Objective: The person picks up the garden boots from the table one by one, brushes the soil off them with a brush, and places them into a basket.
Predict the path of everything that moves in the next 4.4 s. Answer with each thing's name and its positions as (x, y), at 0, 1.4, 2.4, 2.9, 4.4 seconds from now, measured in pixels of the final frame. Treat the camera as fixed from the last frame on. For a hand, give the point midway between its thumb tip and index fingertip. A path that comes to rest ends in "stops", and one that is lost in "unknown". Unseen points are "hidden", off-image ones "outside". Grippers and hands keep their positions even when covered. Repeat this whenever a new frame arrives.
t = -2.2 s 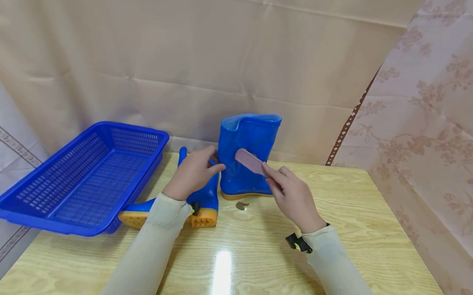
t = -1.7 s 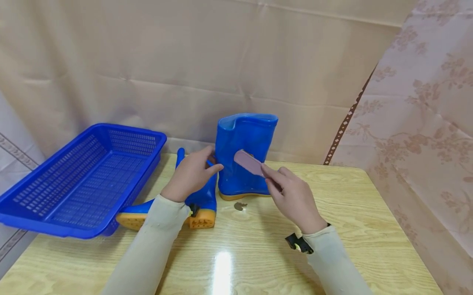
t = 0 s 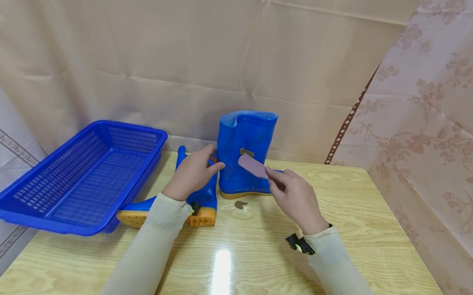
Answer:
pink-purple hand brush: (258, 170) (261, 159) (259, 158) (257, 168) (259, 161)

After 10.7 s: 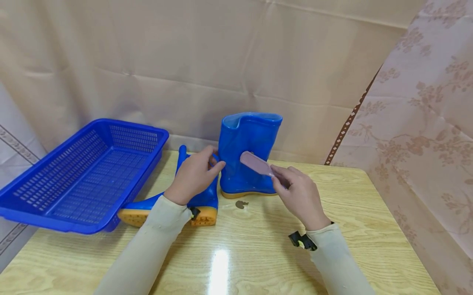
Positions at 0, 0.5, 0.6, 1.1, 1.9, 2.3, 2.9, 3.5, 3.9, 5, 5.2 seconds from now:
pink-purple hand brush: (261, 166) (260, 166) (260, 166) (262, 162) (262, 163) (260, 166) (259, 164) (259, 165) (256, 173) (256, 180) (256, 179)
right hand: (272, 173) (272, 174) (272, 174) (275, 173) (274, 172) (270, 175) (270, 174) (270, 174) (267, 181) (266, 188) (266, 185)

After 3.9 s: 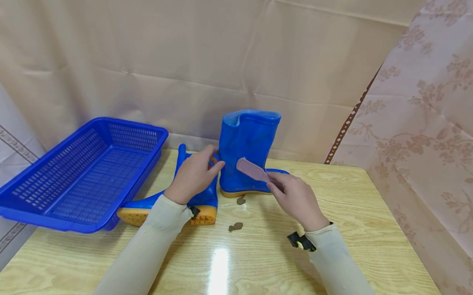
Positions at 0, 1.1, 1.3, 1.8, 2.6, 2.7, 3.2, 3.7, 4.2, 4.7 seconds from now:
pink-purple hand brush: (256, 172) (256, 179) (256, 178) (257, 174) (278, 149) (289, 147) (287, 151) (290, 154) (280, 167) (279, 167)
right hand: (267, 180) (266, 187) (266, 184) (268, 182) (284, 172) (287, 169) (287, 172) (288, 172) (285, 184) (284, 186)

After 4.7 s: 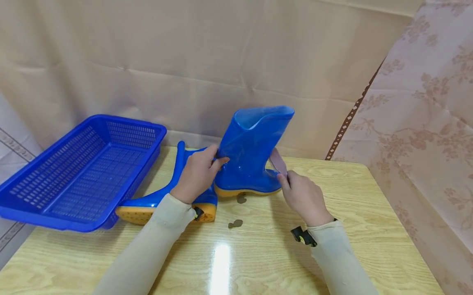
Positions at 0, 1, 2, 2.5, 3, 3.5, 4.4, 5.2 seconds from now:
blue rubber boot with yellow sole: (249, 153) (233, 140) (182, 114) (123, 99) (69, 100) (37, 112) hidden (59, 151)
pink-purple hand brush: (279, 164) (278, 162) (279, 163) (280, 164) (277, 166) (275, 167) (269, 172) (270, 169)
left hand: (227, 158) (212, 142) (156, 121) (98, 109) (43, 113) outside unknown

